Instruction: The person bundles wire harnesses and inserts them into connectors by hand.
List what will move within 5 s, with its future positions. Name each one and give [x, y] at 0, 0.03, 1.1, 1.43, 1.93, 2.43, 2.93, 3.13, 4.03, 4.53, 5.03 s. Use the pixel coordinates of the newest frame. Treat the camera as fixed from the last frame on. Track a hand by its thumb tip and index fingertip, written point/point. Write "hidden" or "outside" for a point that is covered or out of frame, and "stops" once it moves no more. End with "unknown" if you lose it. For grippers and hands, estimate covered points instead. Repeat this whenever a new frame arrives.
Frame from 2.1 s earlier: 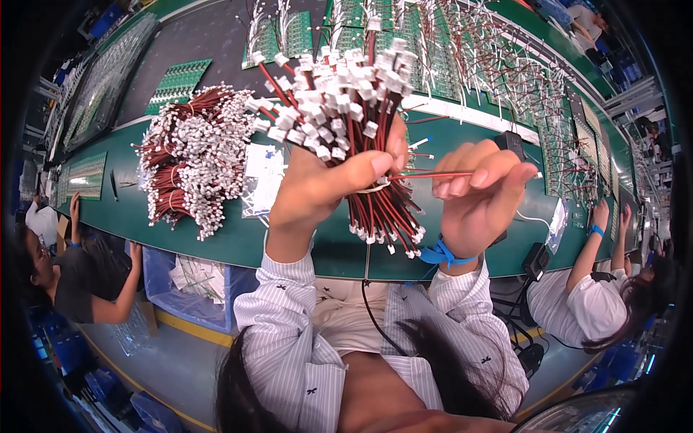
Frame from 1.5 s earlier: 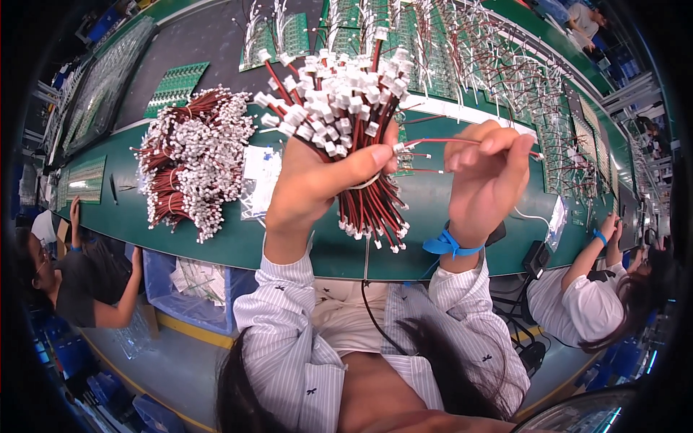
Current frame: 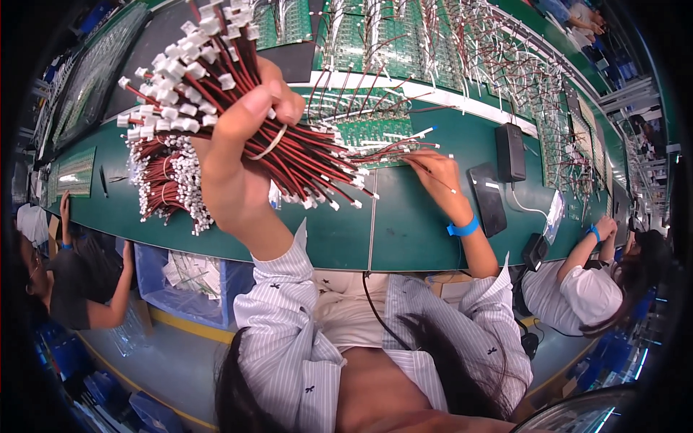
bundle of red-black wires with white connectors: [254, 132] [255, 131] [265, 127] [277, 127] [344, 134] [407, 141] [410, 142] [408, 142] [391, 131] [400, 138] [396, 129]
single red-black connector wire: [428, 171] [428, 171] [426, 158] [425, 155] [420, 157] hidden hidden hidden hidden hidden hidden
single red-black connector wire: hidden hidden hidden hidden hidden hidden hidden [466, 157] [510, 144] [509, 121] [501, 96]
left hand: [252, 97]/[257, 75] [254, 96]/[260, 74] [272, 92]/[277, 72] [292, 94]/[297, 87] [373, 113]/[373, 81] [447, 169]/[427, 111] [451, 168]/[431, 111] [445, 143]/[435, 119] [430, 120]/[424, 104] [437, 144]/[430, 109] [436, 142]/[411, 93]
right hand: [411, 161]/[411, 155] [411, 161]/[410, 155] [405, 158]/[408, 155] [405, 158]/[404, 152] [432, 160]/[431, 155] [447, 173]/[463, 164] [463, 138]/[467, 140] [486, 149]/[486, 138] [596, 169]/[570, 136] [577, 135]/[559, 116] [467, 112]/[458, 106]

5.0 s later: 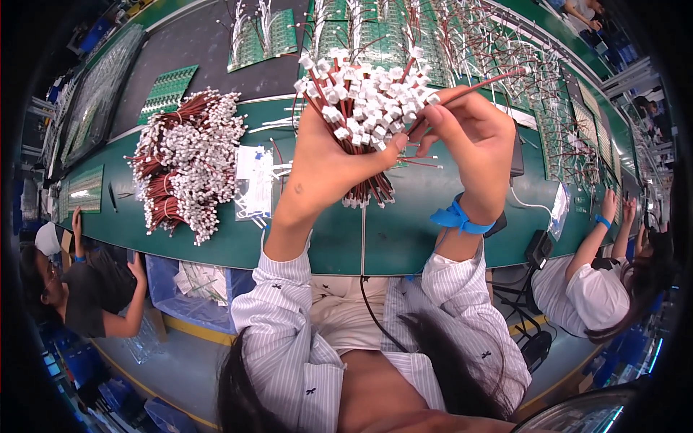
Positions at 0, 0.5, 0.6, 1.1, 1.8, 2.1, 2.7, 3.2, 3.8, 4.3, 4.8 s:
bundle of red-black wires with white connectors: [365, 135] [309, 130] [294, 132] [276, 138] [261, 137] [244, 139] [228, 144] [215, 150] [198, 156] [200, 155] [162, 187]
single red-black connector wire: [471, 89] [453, 151] [441, 159] [428, 143] [431, 146] [429, 151] [426, 154] [423, 150] hidden hidden hidden
green circuit board panel with wires: [353, 140] [353, 140] [353, 140] [353, 140] [353, 140] [353, 140] [353, 140] [353, 140] [363, 158] [373, 161] [338, 173]
left hand: [405, 145]/[378, 97] [350, 116]/[338, 101] [329, 109]/[321, 96] [310, 111]/[306, 97] [290, 111]/[286, 94] [261, 114]/[250, 73] [237, 117]/[226, 80] [220, 124]/[216, 87] [177, 143]/[187, 130] [176, 143]/[185, 134] [140, 175]/[151, 158]
right hand: [434, 110]/[425, 105] [428, 176]/[424, 175] [424, 178]/[422, 177] [414, 156]/[412, 153] [408, 159]/[407, 155] [408, 162]/[408, 156] [409, 162]/[408, 160] [403, 157]/[404, 150] [411, 178]/[415, 166] [409, 159]/[394, 169] [420, 164]/[408, 163]

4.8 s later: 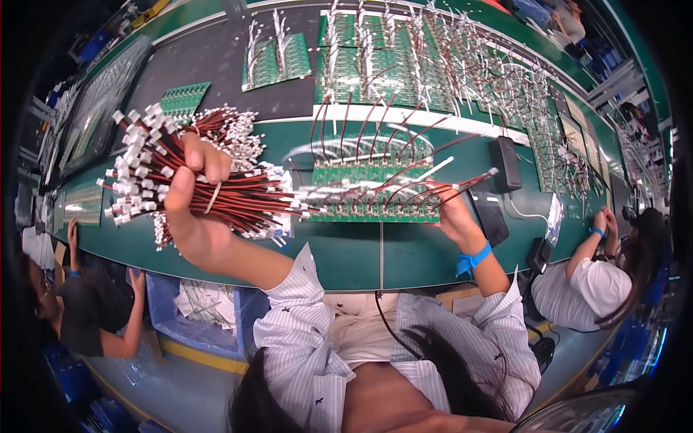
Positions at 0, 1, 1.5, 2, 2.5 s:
bundle of red-black wires with white connectors: [204, 193] [159, 225] [157, 221] [160, 216] [178, 192]
green circuit board panel with wires: [375, 188] [271, 115] [267, 81] [283, 58] [260, 69]
left hand: [182, 176]/[191, 161] [132, 220]/[127, 175] [127, 222]/[128, 196] [127, 217]/[136, 209] [174, 169]/[173, 149]
right hand: [432, 183]/[420, 183] [267, 129]/[257, 135] [253, 105]/[249, 109] [278, 90]/[271, 95] [299, 104]/[283, 116]

